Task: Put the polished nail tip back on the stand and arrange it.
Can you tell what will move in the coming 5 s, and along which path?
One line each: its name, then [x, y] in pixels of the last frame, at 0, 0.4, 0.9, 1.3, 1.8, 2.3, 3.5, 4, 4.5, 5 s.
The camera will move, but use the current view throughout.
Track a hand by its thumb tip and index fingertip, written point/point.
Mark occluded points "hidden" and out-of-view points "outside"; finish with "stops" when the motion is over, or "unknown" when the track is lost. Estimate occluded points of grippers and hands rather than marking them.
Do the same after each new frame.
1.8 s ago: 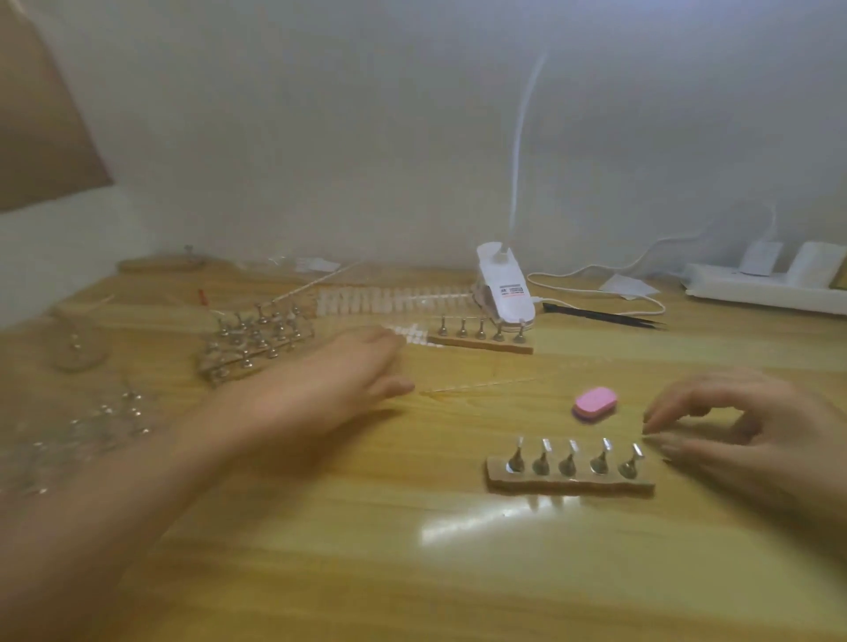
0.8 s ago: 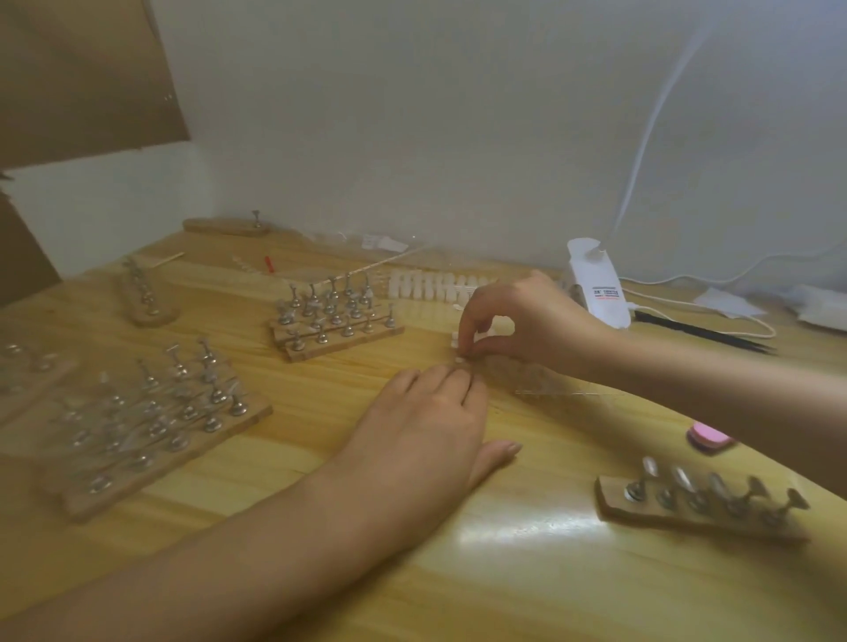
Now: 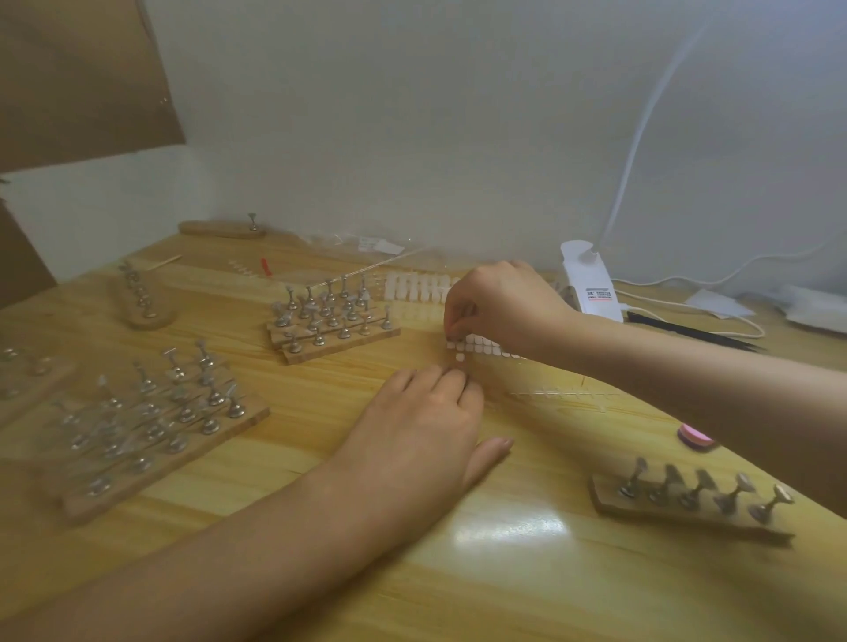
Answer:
metal nail holder peg: [768, 506] [768, 506] [768, 506] [768, 506] [768, 506] [785, 503] [772, 434] [773, 427] [806, 420] [778, 454]
small white adhesive tab: [451, 344] [452, 341] [514, 283] [704, 303] [788, 377] outside [804, 432] [815, 425] [824, 418] [797, 462]
left hand: [517, 441]/[488, 376] [512, 433]/[483, 376] [479, 310]/[517, 303] [669, 306]/[704, 312] [845, 360]/[824, 359] [814, 505]/outside [794, 437]/[804, 317] [788, 425]/[797, 321] [822, 428]/[826, 297] [775, 458]/outside
right hand: [452, 326]/[450, 329] [451, 332]/[448, 334] [525, 275]/[524, 277] [722, 303]/[710, 294] [836, 350]/outside outside [816, 434]/[818, 441] [839, 433]/[837, 440] outside [801, 465]/[799, 463]

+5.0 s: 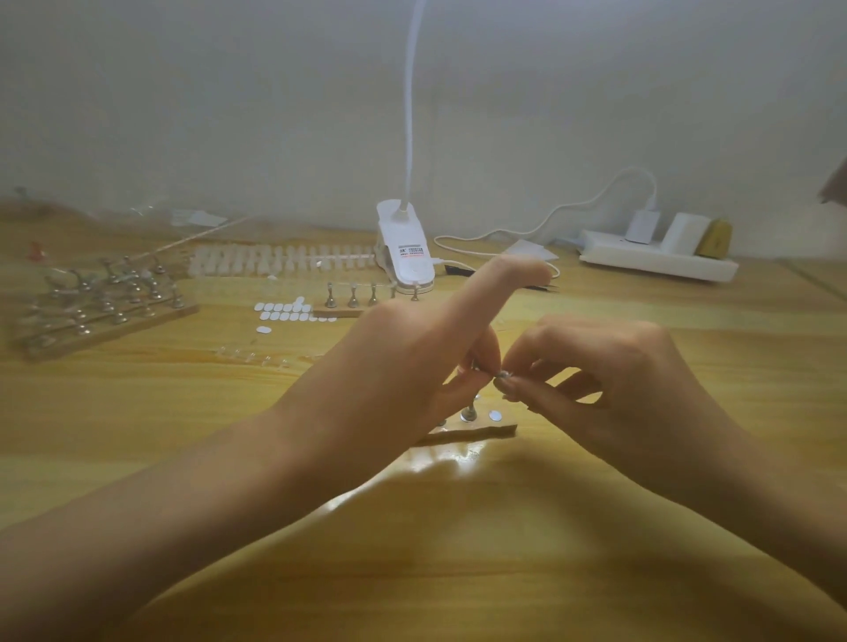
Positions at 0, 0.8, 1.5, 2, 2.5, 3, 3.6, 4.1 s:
metal nail holder peg: [487, 373] [486, 361] [484, 359] [487, 362] [489, 362] [488, 365] [507, 367] [495, 361]
small white adhesive tab: [502, 377] [503, 355] [494, 356] [499, 358] [499, 361] [499, 363] [504, 360] [508, 358]
left hand: [488, 377]/[546, 282] [497, 373]/[539, 257] [498, 371]/[526, 246] [495, 384]/[540, 261] [499, 376]/[536, 253] [498, 373]/[535, 254] [518, 359]/[511, 339] [498, 361]/[485, 364]
right hand: [502, 379]/[508, 378] [507, 359]/[501, 366] [499, 364]/[491, 374] [500, 367]/[495, 376] [501, 362]/[495, 379] [508, 368]/[496, 375] [516, 366]/[535, 379] [520, 376]/[506, 381]

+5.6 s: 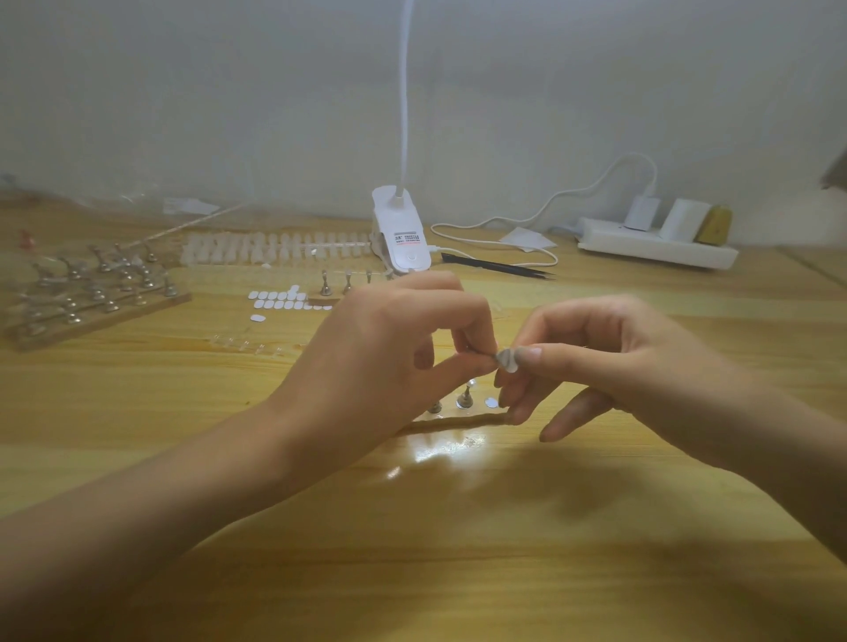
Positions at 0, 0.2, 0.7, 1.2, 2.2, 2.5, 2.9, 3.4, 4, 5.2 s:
metal nail holder peg: [500, 357] [507, 351] [510, 343] [514, 341] [516, 362] [512, 362] [513, 361] [516, 361] [516, 359] hidden
small white adhesive tab: [511, 363] [517, 355] [523, 346] [526, 342] [522, 361] [521, 360] [521, 360] [524, 361] [525, 359] hidden
left hand: [490, 365]/[484, 364] [498, 358]/[487, 362] [522, 361]/[509, 356] [533, 358]/[515, 357] [512, 371]/[502, 377] [508, 369]/[495, 379] [509, 368]/[495, 374] [507, 365]/[495, 373] [516, 377]/[507, 374] [523, 326]/[526, 320]
right hand: [500, 356]/[509, 383] [520, 349]/[516, 378] [531, 341]/[529, 374] [535, 326]/[537, 369] [530, 349]/[530, 384] [520, 352]/[527, 385] [525, 353]/[530, 388] [532, 353]/[532, 386] [531, 358]/[542, 385] [532, 307]/[492, 265]

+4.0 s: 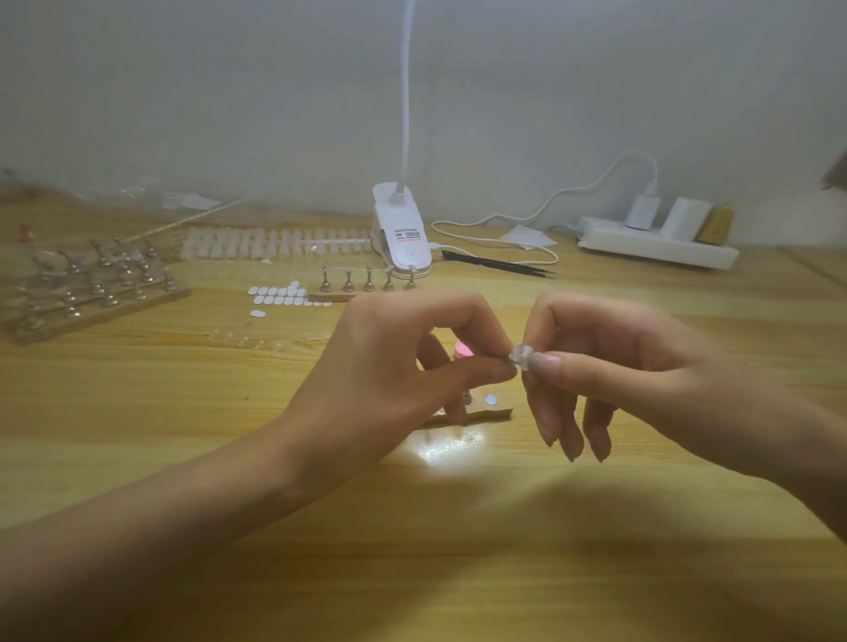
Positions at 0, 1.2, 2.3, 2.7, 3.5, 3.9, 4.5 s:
metal nail holder peg: [516, 356] hidden [456, 301] [482, 323] [496, 316] [489, 329] [487, 343]
clear nail tip: hidden [527, 377] [528, 381] [499, 315] [502, 313] [497, 331] [490, 334]
left hand: [516, 373]/[507, 371] [523, 322]/[527, 316] [455, 316]/[458, 315] [476, 333]/[485, 328] [495, 327]/[512, 319] [499, 335]/[510, 336] [490, 346]/[479, 303]
right hand: [531, 355]/[541, 382] [533, 304]/[494, 261] [525, 395]/[531, 378] [499, 331]/[499, 297] [504, 308]/[502, 296] [499, 319]/[484, 293] [476, 357]/[492, 343]

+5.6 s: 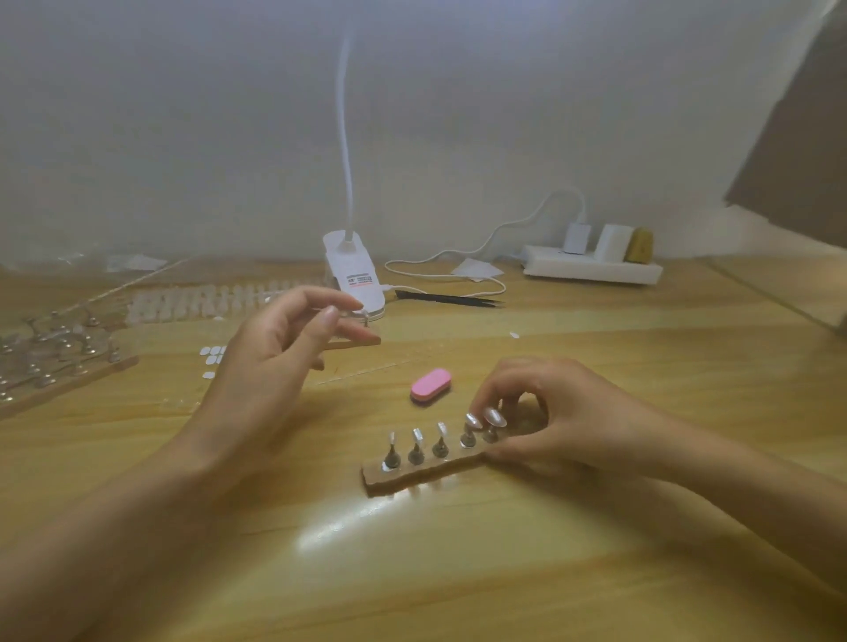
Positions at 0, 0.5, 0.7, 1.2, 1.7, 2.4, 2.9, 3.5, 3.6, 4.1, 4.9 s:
wooden nail stand with five pegs: [441, 459] [765, 307] [805, 310] [779, 296] hidden hidden hidden hidden hidden hidden hidden
wooden nail stand with five pegs: [303, 348] [303, 348] [303, 348] [303, 348] [303, 348] [303, 348] [318, 314] [424, 447] stops
pink nail buffer: [431, 385] [431, 385] [431, 385] [431, 385] [431, 385] [431, 385] [495, 359] hidden hidden hidden hidden
clear plastic nail tip strip: [364, 371] [364, 371] [364, 371] [364, 371] [364, 371] [364, 371] [364, 371] [401, 369] [401, 380] [403, 378] [422, 368]
right hand: [483, 452]/[474, 425] [777, 327]/[795, 328] [786, 309]/[836, 321] [753, 308]/[806, 294] [742, 318]/[753, 293] [461, 416]/[423, 363] [477, 368]/[474, 358] [429, 366]/[417, 335] [428, 377]/[412, 345] [421, 364]/[418, 364] [419, 354]/[434, 360]

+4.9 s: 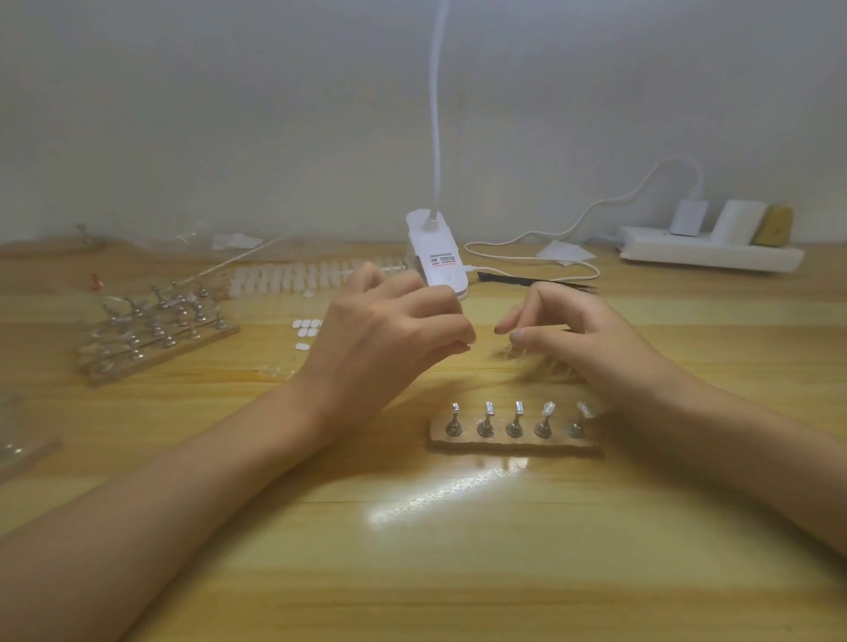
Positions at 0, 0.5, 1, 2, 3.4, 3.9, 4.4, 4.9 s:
pink nail buffer: hidden hidden hidden [500, 344] [527, 334] [514, 320] [510, 328] [495, 345]
clear plastic nail tip strip: [510, 353] [480, 352] [485, 353] [485, 353] [485, 353] [485, 353] [485, 353] hidden
clear nail tip: hidden hidden [474, 320] [487, 327] [502, 339] [490, 325] [492, 329] [484, 327]
left hand: [465, 325]/[457, 334] [457, 345]/[460, 319] [467, 319]/[470, 313] [491, 325]/[479, 332] [502, 336]/[493, 344] [489, 326]/[482, 330] stops
right hand: [510, 338]/[528, 344] [494, 347]/[506, 347] [511, 319]/[475, 327] [506, 336]/[497, 336] [513, 319]/[507, 328] [516, 303]/[492, 328] [508, 303]/[489, 335] [496, 332]/[477, 347]

